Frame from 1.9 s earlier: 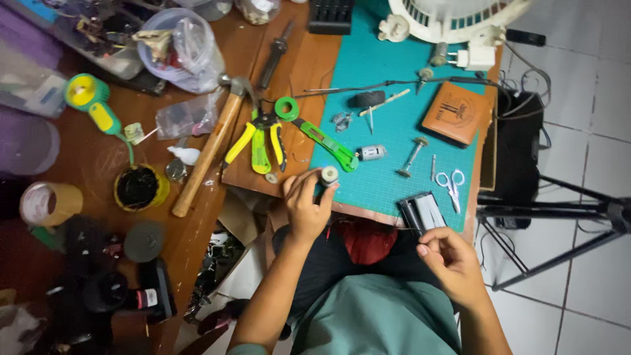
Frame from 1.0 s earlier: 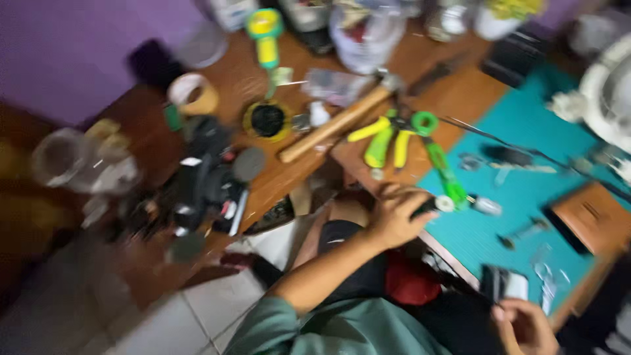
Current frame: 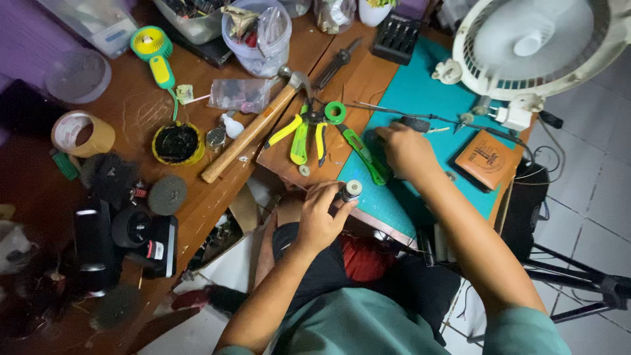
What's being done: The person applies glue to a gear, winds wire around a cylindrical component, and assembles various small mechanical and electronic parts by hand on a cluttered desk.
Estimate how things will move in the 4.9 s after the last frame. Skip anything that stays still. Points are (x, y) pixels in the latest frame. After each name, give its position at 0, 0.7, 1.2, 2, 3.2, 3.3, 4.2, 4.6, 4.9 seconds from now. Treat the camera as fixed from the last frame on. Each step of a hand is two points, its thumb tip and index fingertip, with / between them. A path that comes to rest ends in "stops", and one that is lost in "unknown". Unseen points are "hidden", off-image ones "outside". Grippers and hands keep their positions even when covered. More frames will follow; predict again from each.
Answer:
wire-wrapped cylindrical motor with gear: (344, 195) (368, 198) (373, 200) (372, 194) (375, 195) stops
small gray metal part: (387, 163) (400, 214) (418, 216) (409, 198) (405, 195) stops
left hand: (353, 200)/(345, 186) (362, 202)/(361, 184) (364, 203)/(364, 186) (366, 203)/(363, 183) (370, 204)/(367, 185) (370, 205)/(367, 185) (373, 206)/(368, 188) stops
right hand: (389, 144)/(376, 130) (402, 215)/(399, 202) (414, 215)/(412, 199) (412, 208)/(410, 191) (409, 204)/(414, 197) (414, 202)/(420, 197) (415, 201)/(419, 194) (409, 203)/(415, 202) (409, 211)/(405, 196)

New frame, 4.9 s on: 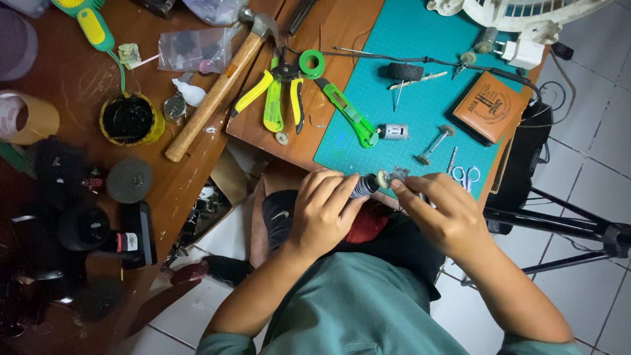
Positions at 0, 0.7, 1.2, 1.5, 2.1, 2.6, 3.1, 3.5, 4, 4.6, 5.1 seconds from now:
wire-wrapped cylindrical motor with gear: (365, 185) (363, 185) (346, 165) (354, 160) (330, 165) (350, 167) (376, 211) (361, 227) (360, 230) (358, 230) (353, 228)
small gray metal part: (398, 176) (417, 156) (416, 137) (417, 148) stops
left hand: (364, 196)/(357, 175) (361, 195)/(352, 178) (349, 174)/(341, 156) (355, 170)/(349, 152) (338, 169)/(329, 155) (349, 181)/(341, 166) (376, 222)/(369, 212) (360, 206)/(346, 195) (356, 209)/(349, 209) (354, 208)/(350, 203) (351, 212)/(344, 207)
right hand: (401, 197)/(396, 183) (420, 175)/(416, 161) (418, 153)/(421, 137) (476, 168)/(482, 155) (494, 221)/(493, 211) (478, 225)/(481, 210) (376, 222)/(365, 201) (367, 230)/(350, 222) (369, 233)/(351, 219) (366, 233)/(348, 219) (355, 236)/(347, 217)

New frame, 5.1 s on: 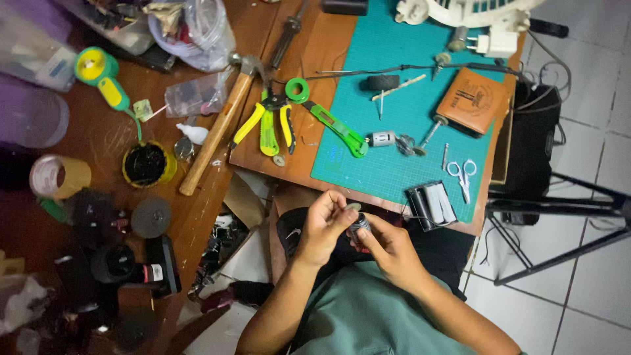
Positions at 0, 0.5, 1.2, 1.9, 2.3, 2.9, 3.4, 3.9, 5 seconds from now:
wire-wrapped cylindrical motor with gear: (358, 227) (356, 227) (357, 231) (357, 227) (363, 231) (459, 224) (468, 168) (460, 170) (458, 173)
metal shaft with gears on both ends: (430, 135) (430, 135) (430, 135) (430, 135) (430, 135) (430, 135) (430, 135) (408, 144) (422, 179)
left hand: (352, 212)/(347, 208) (351, 213)/(352, 206) (347, 216)/(354, 210) (350, 217)/(352, 210) (345, 214)/(348, 205) (388, 160)/(382, 144) (433, 154)/(423, 140) (404, 165)/(399, 150) (408, 201)/(408, 190)
right hand: (360, 233)/(352, 218) (358, 233)/(350, 217) (360, 239)/(348, 227) (361, 233)/(350, 218) (365, 239)/(355, 223) (471, 226)/(449, 211) (478, 167)/(463, 156) (469, 167)/(455, 158) (459, 179)/(458, 155)

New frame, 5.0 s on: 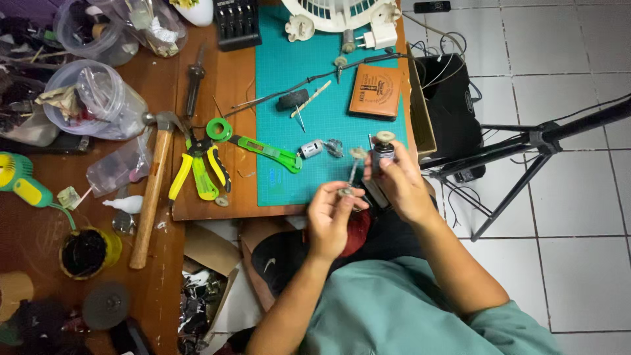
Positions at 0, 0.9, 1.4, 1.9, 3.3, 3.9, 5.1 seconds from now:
wire-wrapped cylindrical motor with gear: (383, 156) (371, 170) (372, 179) (369, 175) (356, 177) stops
metal shaft with gears on both ends: (353, 173) (356, 179) (357, 184) (353, 187) (337, 183) (336, 184) (343, 186)
left hand: (349, 196)/(348, 186) (354, 201)/(347, 193) (347, 206)/(349, 199) (345, 210)/(347, 191) (334, 208)/(332, 196) (333, 209)/(330, 198) (341, 214)/(330, 204)
right hand: (384, 161)/(377, 140) (357, 176)/(359, 155) (386, 164)/(358, 172) (365, 177)/(353, 167) (338, 180)/(339, 166) (336, 180)/(337, 166) (342, 181)/(341, 171)

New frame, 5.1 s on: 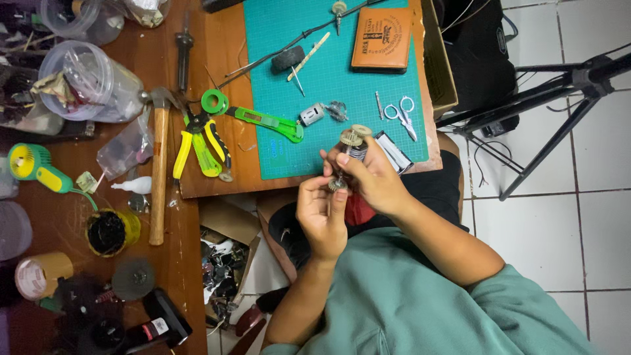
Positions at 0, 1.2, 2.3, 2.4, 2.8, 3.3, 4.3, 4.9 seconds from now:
wire-wrapped cylindrical motor with gear: (357, 152) (350, 159) (334, 168) stops
metal shaft with gears on both ends: (344, 160) (335, 167) (318, 173) (318, 172) (318, 172) (320, 174) (330, 186) (333, 185)
left hand: (341, 191)/(331, 180) (326, 190)/(306, 176) (314, 168)/(317, 164) (313, 168)/(317, 164) (314, 168)/(317, 163) (319, 172)/(314, 170) (321, 179)/(318, 180) (339, 209)/(317, 199)
right hand: (340, 155)/(339, 144) (330, 165)/(333, 148) (317, 189)/(322, 150) (316, 191)/(318, 154) (317, 189)/(318, 157) (318, 183)/(319, 158) (323, 185)/(315, 171) (327, 185)/(327, 165)

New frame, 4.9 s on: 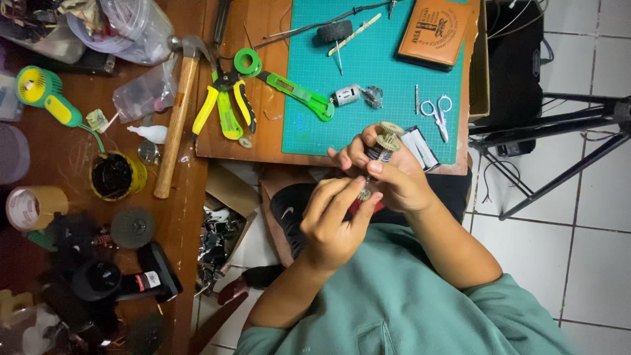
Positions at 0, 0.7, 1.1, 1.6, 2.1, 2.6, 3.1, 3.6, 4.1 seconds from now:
wire-wrapped cylindrical motor with gear: (381, 151) (380, 149) (382, 152) (390, 183) (414, 192) (424, 190) (411, 195) (395, 203) (392, 209)
metal shaft with gears on both ends: (376, 167) (376, 166) (377, 167) (401, 188) (426, 196) (436, 192) (423, 200) (412, 222) (402, 231)
left hand: (376, 192)/(359, 177) (375, 190)/(361, 175) (380, 192)/(359, 176) (403, 236)/(364, 215) (399, 266)/(364, 243) (393, 280)/(358, 247) (329, 218)/(328, 189) (394, 235)/(397, 185) (394, 233)/(394, 202)
right hand: (370, 165)/(370, 145) (370, 163)/(369, 142) (376, 159)/(372, 144) (409, 183)/(391, 171) (443, 197)/(422, 181) (457, 190)/(433, 182) (441, 204)/(414, 195) (413, 216)/(389, 209) (410, 220)/(388, 215)

